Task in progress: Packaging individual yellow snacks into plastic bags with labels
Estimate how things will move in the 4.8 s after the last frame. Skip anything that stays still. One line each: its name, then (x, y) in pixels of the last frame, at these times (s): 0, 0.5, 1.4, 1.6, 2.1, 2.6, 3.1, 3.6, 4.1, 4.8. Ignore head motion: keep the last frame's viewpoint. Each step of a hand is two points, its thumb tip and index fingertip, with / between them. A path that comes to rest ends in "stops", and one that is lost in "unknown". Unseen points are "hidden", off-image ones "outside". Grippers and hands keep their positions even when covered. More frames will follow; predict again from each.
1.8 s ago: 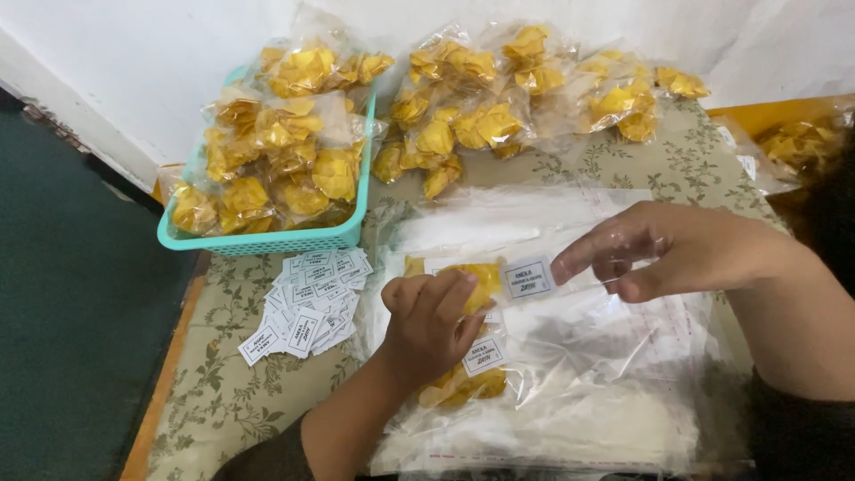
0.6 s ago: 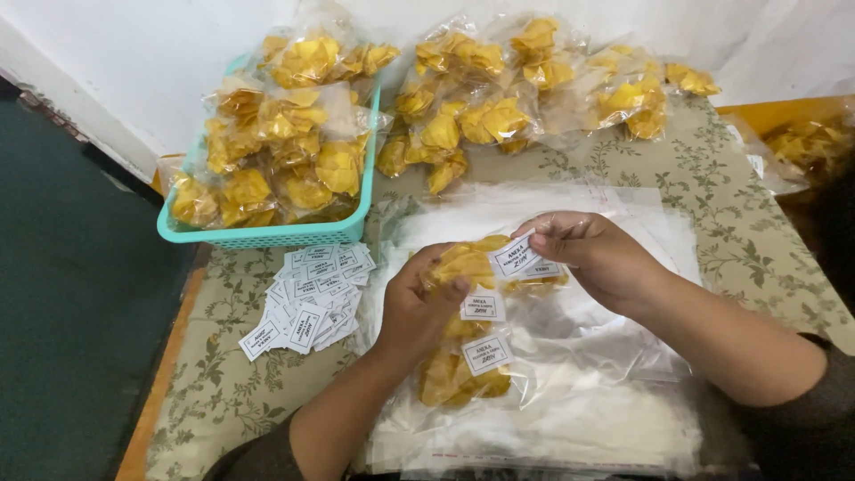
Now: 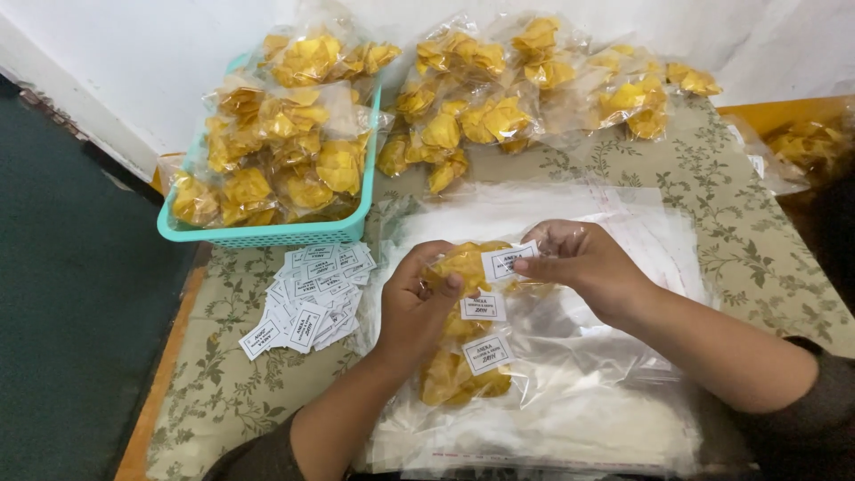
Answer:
small clear packet of yellow chips: (474, 265) (481, 266) (487, 261) (486, 264) (488, 265) (487, 244) (508, 263) (490, 307) (507, 313) (525, 379)
white printed paper label: (510, 262) (493, 266) (508, 259) (505, 265) (494, 272) (461, 254) (492, 284) (475, 329) (501, 325) hidden
left hand: (452, 272)/(450, 248) (453, 272)/(463, 254) (457, 277)/(462, 251) (462, 277)/(466, 252) (468, 282)/(468, 251) (448, 260)/(433, 237) (463, 287)/(461, 248) (463, 281)/(474, 275) (489, 306)/(483, 275) (489, 295)/(488, 284)
right hand: (519, 265)/(518, 254) (519, 263)/(511, 254) (523, 255)/(519, 244) (520, 258)/(513, 249) (522, 261)/(513, 250) (593, 180)/(600, 191) (551, 240)/(542, 231) (552, 240)/(536, 230) (524, 294)/(503, 278) (541, 315)/(524, 285)

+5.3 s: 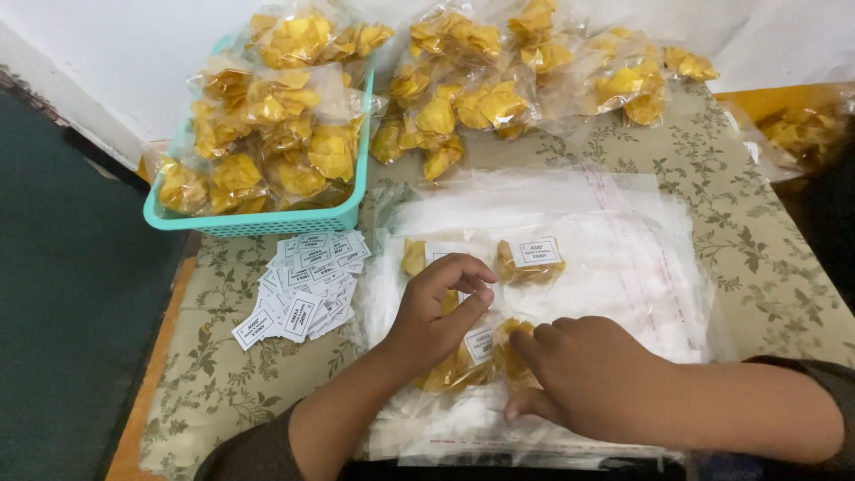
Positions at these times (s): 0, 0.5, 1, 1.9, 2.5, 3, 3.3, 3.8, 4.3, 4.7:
small clear packet of yellow chips: (516, 347) (533, 337) (680, 272) (566, 314) (546, 295) (531, 291) (541, 294) stops
white printed paper label: hidden (537, 344) (679, 271) (564, 306) (546, 286) (541, 278) (546, 285) stops
small clear packet of yellow chips: (623, 83) (623, 83) (623, 83) (623, 83) (623, 83) (623, 83) (623, 83) (628, 80) (667, 36) (511, 305)
left hand: (487, 292)/(494, 283) (487, 301)/(499, 278) (503, 317)/(495, 267) (510, 336)/(499, 268) (511, 343)/(502, 271) (513, 347)/(507, 275) (517, 371)/(525, 299) (515, 376)/(525, 303) (519, 363)/(521, 294) (495, 320)/(448, 251)
right hand: (504, 417)/(533, 360) (567, 341)/(547, 312) (712, 230)/(684, 231) (593, 300)/(577, 287) (585, 285)/(581, 239) (609, 272)/(570, 278) (658, 218)/(639, 217) (631, 94)/(626, 101) (710, 38)/(703, 40) (538, 260)/(538, 278)

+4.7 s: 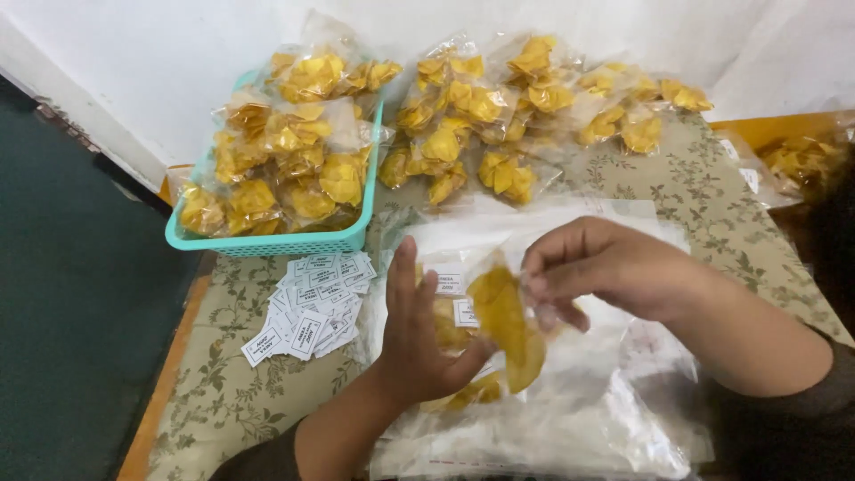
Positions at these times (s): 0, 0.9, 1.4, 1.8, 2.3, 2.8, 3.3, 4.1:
small clear packet of yellow chips: (508, 321) (454, 283) (453, 284) (446, 288) (446, 275) (443, 288) (467, 358) (453, 334)
left hand: (497, 338)/(452, 272) (469, 292)/(429, 258) (472, 287)/(435, 273) (470, 287)/(427, 281) (456, 299)/(435, 274) (450, 306)/(442, 273) (499, 378)/(476, 313) (488, 376)/(463, 295)
right hand: (538, 281)/(538, 298) (599, 221)/(590, 220) (615, 201)/(610, 193) (694, 216)/(684, 185) (578, 231)/(594, 210) (593, 160)/(588, 173) (368, 274)/(362, 260) (423, 275)/(407, 243)

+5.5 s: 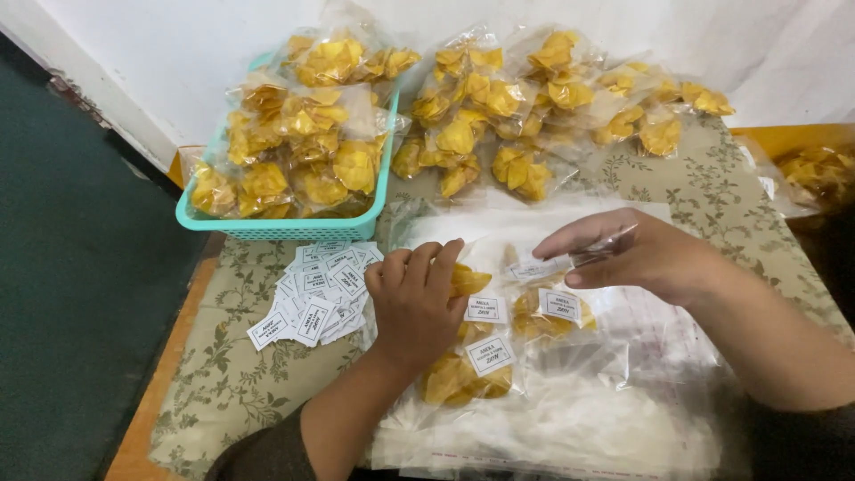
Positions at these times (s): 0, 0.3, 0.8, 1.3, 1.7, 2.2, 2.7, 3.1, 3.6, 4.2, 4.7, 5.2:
small clear packet of yellow chips: (470, 279) (473, 279) (471, 280) (479, 275) (494, 318) (514, 322) (501, 321) (511, 323) (519, 332) (712, 278) (582, 349) (572, 378)
white printed paper label: (541, 269) (519, 267) (502, 278) (524, 266) (532, 312) (513, 312) (505, 309) (527, 309) (555, 330) (763, 273) (632, 338) (613, 374)
left hand: (452, 288)/(455, 245) (464, 280)/(458, 245) (462, 280)/(458, 245) (499, 307)/(465, 242) (522, 332)/(513, 290) (511, 321)/(502, 285) (481, 292)/(489, 287) (498, 307)/(500, 285) (503, 312)/(509, 291) (496, 306)/(500, 289) (515, 333)/(512, 312) (531, 388)/(531, 315)
right hand: (572, 279)/(543, 253) (557, 273)/(529, 260) (538, 272)/(525, 267) (586, 231)/(578, 226) (604, 293)/(594, 272) (551, 276)/(542, 263) (569, 244)/(602, 173) (532, 300)/(518, 278) (556, 291)/(531, 256) (767, 231)/(757, 213) (636, 315)/(607, 309) (612, 353)/(624, 361)

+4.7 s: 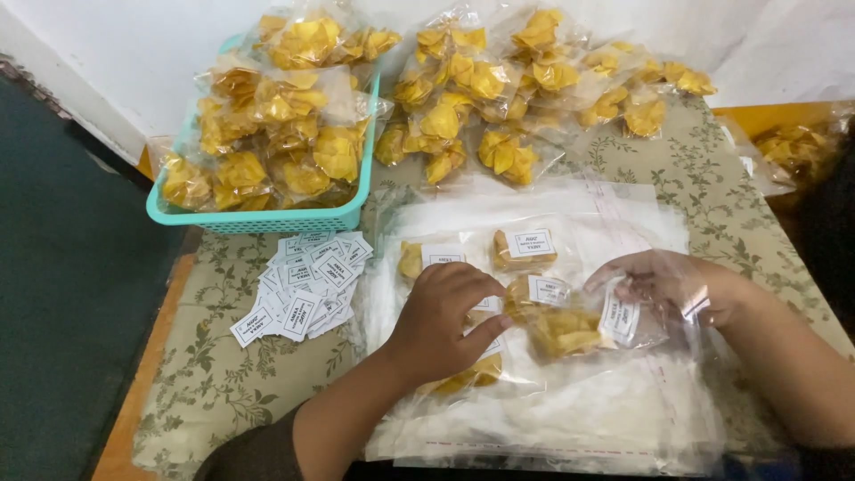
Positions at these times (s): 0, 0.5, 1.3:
small clear packet of yellow chips: (572, 331) (562, 360) (542, 345)
white printed paper label: (620, 318) (602, 354) (584, 342)
left hand: (505, 318)/(502, 297) (523, 372)/(520, 300) (529, 391)/(535, 301)
right hand: (623, 295)/(594, 290) (600, 333)/(612, 341) (649, 243)/(621, 254)

